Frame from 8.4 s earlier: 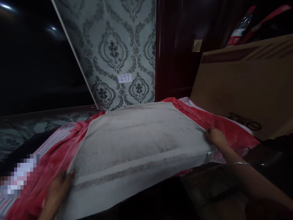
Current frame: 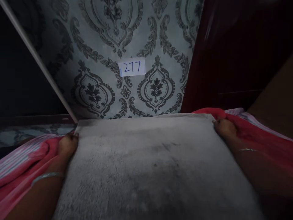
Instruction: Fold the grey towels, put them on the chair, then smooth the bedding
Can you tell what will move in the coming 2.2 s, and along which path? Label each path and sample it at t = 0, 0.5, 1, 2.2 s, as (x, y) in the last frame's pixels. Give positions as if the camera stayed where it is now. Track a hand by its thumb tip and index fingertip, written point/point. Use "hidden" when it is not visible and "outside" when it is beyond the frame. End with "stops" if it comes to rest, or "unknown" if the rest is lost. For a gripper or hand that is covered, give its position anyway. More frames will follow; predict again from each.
grey towel with woven border: (151, 171) (150, 169) (152, 180) outside
left hand: (78, 133)/(75, 136) (119, 140)/(119, 130) (105, 134)/(102, 127) outside
right hand: (214, 120)/(214, 122) (174, 130)/(170, 120) (195, 122)/(194, 117) outside

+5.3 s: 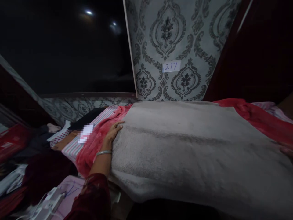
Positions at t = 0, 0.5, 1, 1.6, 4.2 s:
grey towel with woven border: (190, 147) (188, 149) (180, 147) (171, 143) (180, 141)
left hand: (124, 126)/(124, 123) (122, 126)/(122, 125) (121, 125)/(121, 126) (131, 126)/(131, 123) (140, 107)/(139, 107)

